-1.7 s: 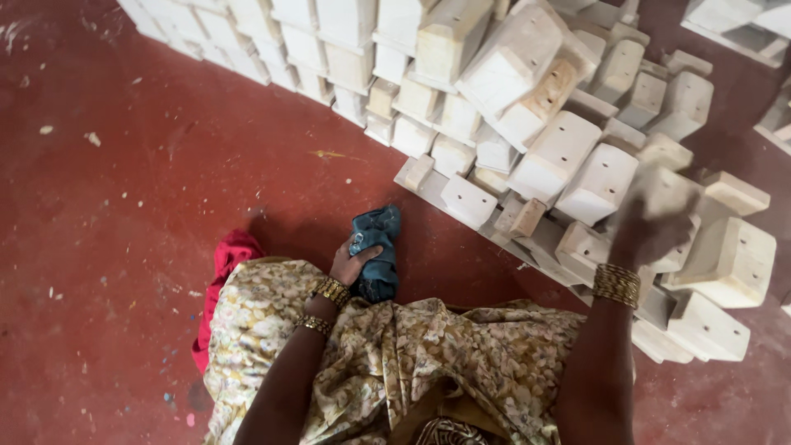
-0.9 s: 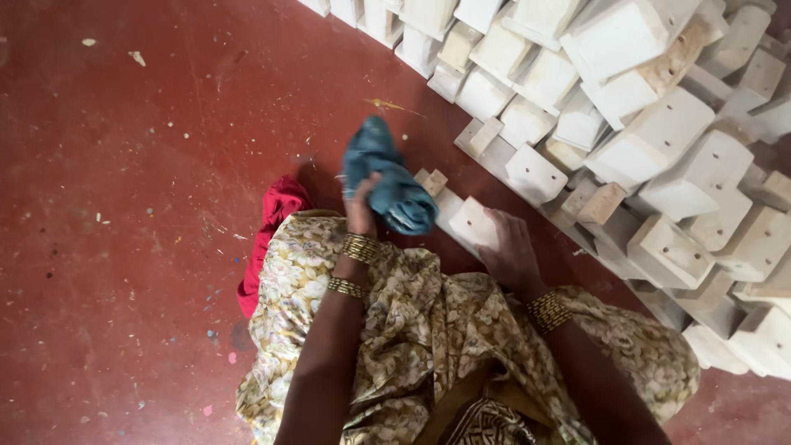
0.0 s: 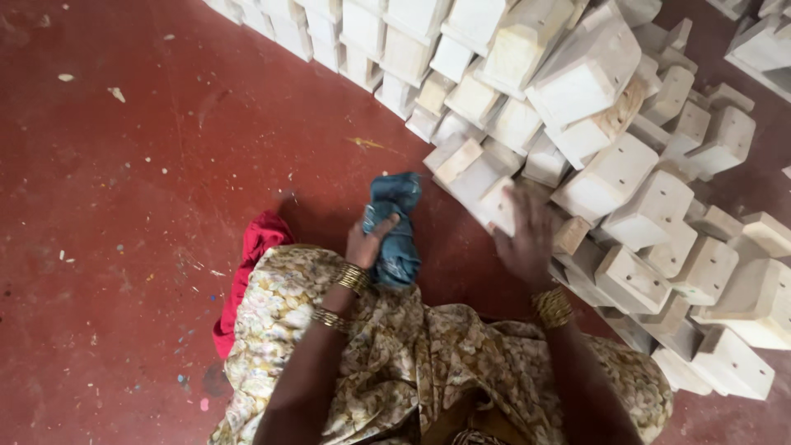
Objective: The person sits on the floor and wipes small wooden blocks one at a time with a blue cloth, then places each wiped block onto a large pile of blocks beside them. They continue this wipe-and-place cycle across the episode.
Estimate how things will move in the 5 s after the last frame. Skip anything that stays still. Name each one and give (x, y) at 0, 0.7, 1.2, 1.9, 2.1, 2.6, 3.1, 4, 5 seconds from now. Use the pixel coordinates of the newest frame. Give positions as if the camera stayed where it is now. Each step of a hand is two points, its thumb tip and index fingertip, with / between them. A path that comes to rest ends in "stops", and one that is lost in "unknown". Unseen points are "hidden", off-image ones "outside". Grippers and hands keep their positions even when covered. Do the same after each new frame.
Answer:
blue cloth: (393, 230) (402, 246) (402, 246) (390, 245) (366, 224) (392, 217) (422, 249) (385, 232) (367, 206)
small wooden block: (484, 188) (499, 191) (515, 192) stops
small wooden block: (653, 206) (653, 206) (653, 206) (687, 214) (672, 188) (438, 265) (434, 258) (432, 250) (410, 134)
left hand: (394, 220)/(385, 214) (407, 233)/(399, 226) (407, 233)/(405, 227) (387, 230)/(387, 225) (355, 216)/(357, 207) (389, 221)/(390, 203) (431, 245)/(420, 234) (378, 214)/(380, 203) (346, 190)/(356, 184)
right hand: (493, 226)/(510, 191) (519, 221)/(519, 184) (556, 201)/(579, 179) (683, 234)/(732, 236) (631, 236)/(709, 225) (441, 290)/(457, 242) (438, 289)/(454, 242) (429, 273)/(449, 230) (423, 178)/(414, 138)

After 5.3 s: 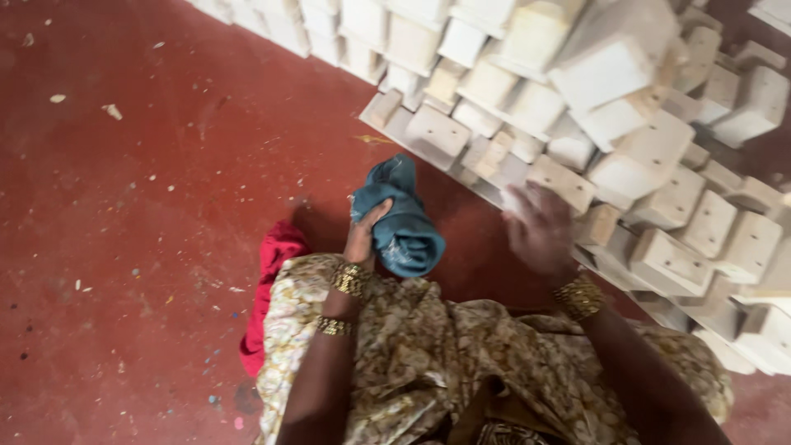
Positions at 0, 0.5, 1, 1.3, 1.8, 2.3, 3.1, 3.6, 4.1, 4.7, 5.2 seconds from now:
blue cloth: (399, 218) (387, 236) (383, 236) (384, 236) (381, 222) (469, 246) (359, 200) (385, 200) (402, 220) (405, 252) (403, 252)
small wooden block: (712, 220) (690, 205) (685, 204) (768, 172) (482, 246) (456, 245) (432, 144) (431, 117) stops
small wooden block: (674, 195) (674, 195) (674, 195) (674, 195) (674, 195) (674, 195) (674, 195) (674, 195) (674, 195) (652, 169) (714, 165)
left hand: (385, 203)/(390, 195) (379, 221)/(380, 214) (373, 222)/(375, 216) (376, 221)/(376, 215) (368, 213)/(376, 206) (465, 242)/(450, 221) (320, 194)/(339, 187) (352, 186)/(370, 187) (384, 201)/(392, 197) (394, 230)/(399, 226) (391, 230)/(396, 227)
right hand: (507, 210)/(514, 183) (679, 194)/(725, 180) (660, 195)/(720, 183) (724, 182)/outside (492, 268)/(503, 228) (473, 283)/(473, 252) (455, 177)/(470, 122) (447, 133)/(444, 91) (464, 161)/(461, 124) (614, 173)/(685, 151) (704, 186)/(742, 178)

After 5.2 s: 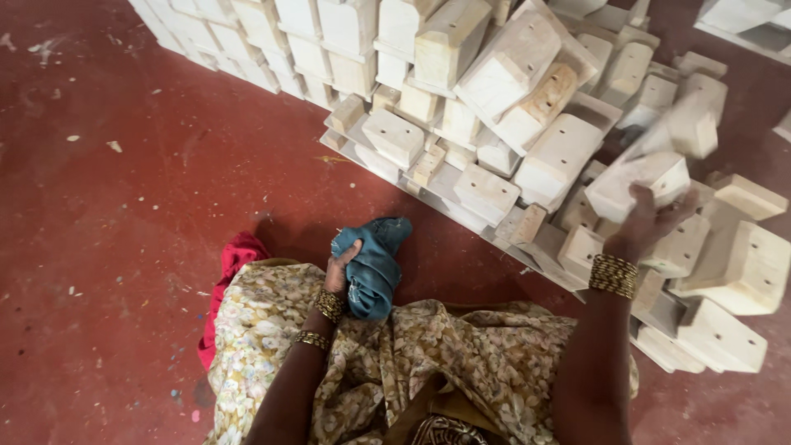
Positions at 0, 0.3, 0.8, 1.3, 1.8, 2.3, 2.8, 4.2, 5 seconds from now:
blue cloth: (371, 265) (379, 259) (386, 257) (383, 260) (377, 261) (375, 264) (380, 264) (384, 263) (400, 264)
small wooden block: (649, 167) (567, 182) (465, 179) (478, 171) (482, 167) stops
small wooden block: (680, 244) (680, 244) (680, 244) (680, 244) (680, 244) (679, 227) (694, 210) (614, 243) (614, 243)
left hand: (357, 243)/(366, 242) (362, 237)/(374, 236) (368, 236)/(383, 236) (366, 238)/(379, 239) (360, 239)/(372, 237) (359, 242)/(370, 242) (365, 243)/(376, 242) (369, 241)/(380, 240) (376, 246)/(408, 248)
right hand: (642, 187)/(684, 178) (608, 228)/(594, 202) (496, 195)/(507, 145) (507, 192)/(498, 157) (512, 193)/(499, 162) (659, 208)/(730, 214) (668, 214)/(769, 215) (493, 244)/(500, 220) (370, 273)/(381, 250)

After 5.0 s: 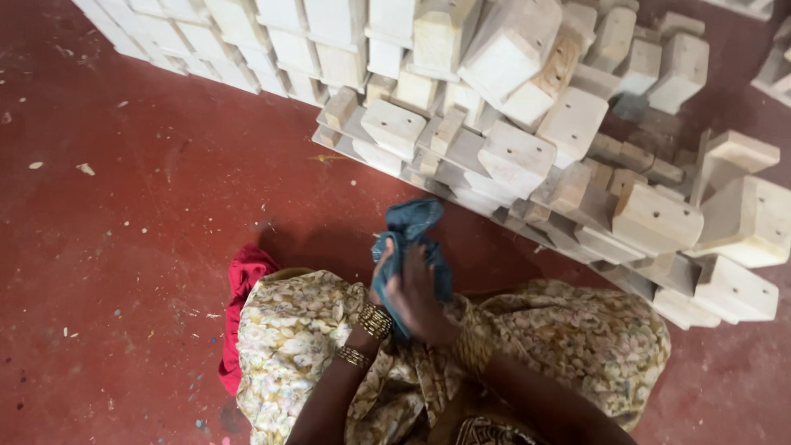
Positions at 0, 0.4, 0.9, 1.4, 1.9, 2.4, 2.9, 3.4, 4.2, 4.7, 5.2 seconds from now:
blue cloth: (412, 257) (468, 282) (397, 244) (379, 249) (380, 259) (384, 259) (340, 243) (332, 233) (376, 224) (485, 211) (449, 262)
large wooden block: (744, 208) (744, 208) (744, 208) (742, 188) (729, 187) (788, 193) (485, 186) (416, 234) (394, 217) (373, 218) (361, 212)
left hand: (384, 241)/(417, 239) (389, 279)/(421, 278) (344, 244)/(381, 230) (336, 230)/(369, 219) (344, 235)/(370, 231) (351, 235)/(382, 230) (281, 249)/(311, 225) (278, 246)/(307, 216) (379, 198)/(357, 191) (434, 201)/(427, 193) (451, 209)/(411, 188)
right hand: (384, 271)/(390, 246) (412, 220)/(352, 225) (427, 278)/(380, 256) (733, 216)/(732, 200) (698, 210)/(777, 195) (750, 219)/outside (511, 258)/(569, 193) (432, 254)/(438, 203) (479, 226)/(482, 206) (467, 223)/(469, 202) (465, 279)/(459, 263)

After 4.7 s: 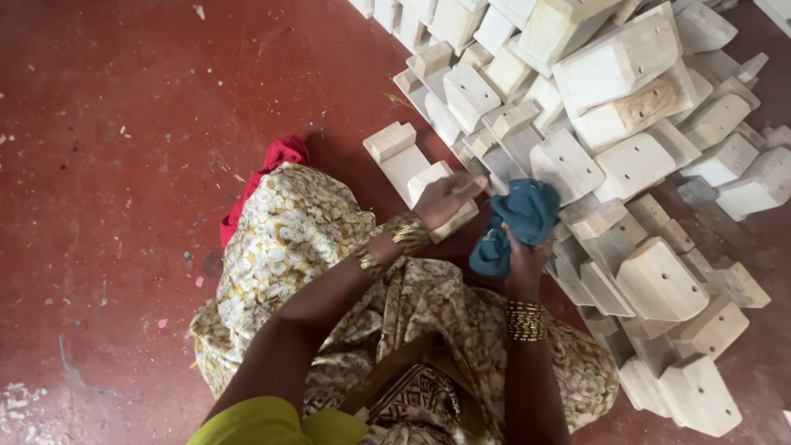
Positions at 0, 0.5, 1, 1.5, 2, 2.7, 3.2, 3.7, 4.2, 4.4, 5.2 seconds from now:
blue cloth: (519, 222) (461, 255) (506, 238) (471, 199) (491, 270) (448, 169) (453, 189) (357, 160) (440, 197) (393, 175) (428, 171)
large wooden block: (418, 178) (409, 171) (417, 193) (419, 189) (428, 188) (434, 204) (433, 203) (424, 187) (430, 194) (435, 196) (427, 198)
left hand: (480, 187)/(475, 182) (489, 207)/(463, 173) (453, 238)/(450, 200) (462, 257)/(445, 187) (461, 226)/(459, 186) (454, 193)/(458, 162) (471, 202)/(475, 169) (346, 153)/(344, 139) (433, 182)/(432, 183) (381, 155)/(372, 148) (449, 167)/(434, 156)
right hand: (497, 225)/(509, 208) (468, 278)/(470, 261) (526, 250)/(524, 216) (459, 215)/(461, 208) (516, 282)/(500, 256) (429, 224)/(447, 196) (428, 232)/(445, 201) (421, 218)/(440, 188) (425, 233)/(453, 197) (428, 227)/(445, 194) (429, 241)/(445, 210)

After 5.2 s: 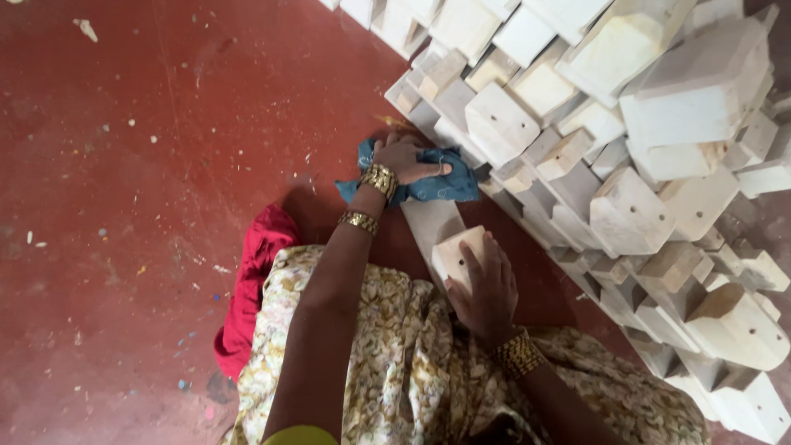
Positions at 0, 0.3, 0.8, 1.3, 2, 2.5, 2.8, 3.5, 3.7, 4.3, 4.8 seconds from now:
blue cloth: (420, 176) (405, 179) (431, 205) (397, 217) (345, 160) (371, 180) (373, 197) (452, 281) (445, 276) (514, 307) (504, 240)
large wooden block: (445, 235) (449, 238) (441, 226) (439, 230) (434, 217) (400, 145) (416, 168) stops
left hand: (447, 173)/(422, 154) (422, 167)/(395, 162) (434, 181)/(442, 185) (388, 204)/(397, 185) (312, 167)/(337, 151) (341, 170)/(368, 167) (351, 181)/(382, 181) (424, 244)/(449, 251) (432, 237)/(447, 242) (501, 248)/(502, 257) (497, 201)/(500, 209)
right hand: (450, 278)/(466, 243) (446, 268)/(460, 236) (433, 258)/(450, 226) (430, 258)/(443, 222) (437, 258)/(447, 215) (425, 178)/(405, 140) (458, 244)/(465, 213) (437, 304)/(451, 263) (460, 301)/(456, 278) (581, 373)/(564, 339) (474, 339)/(478, 333)

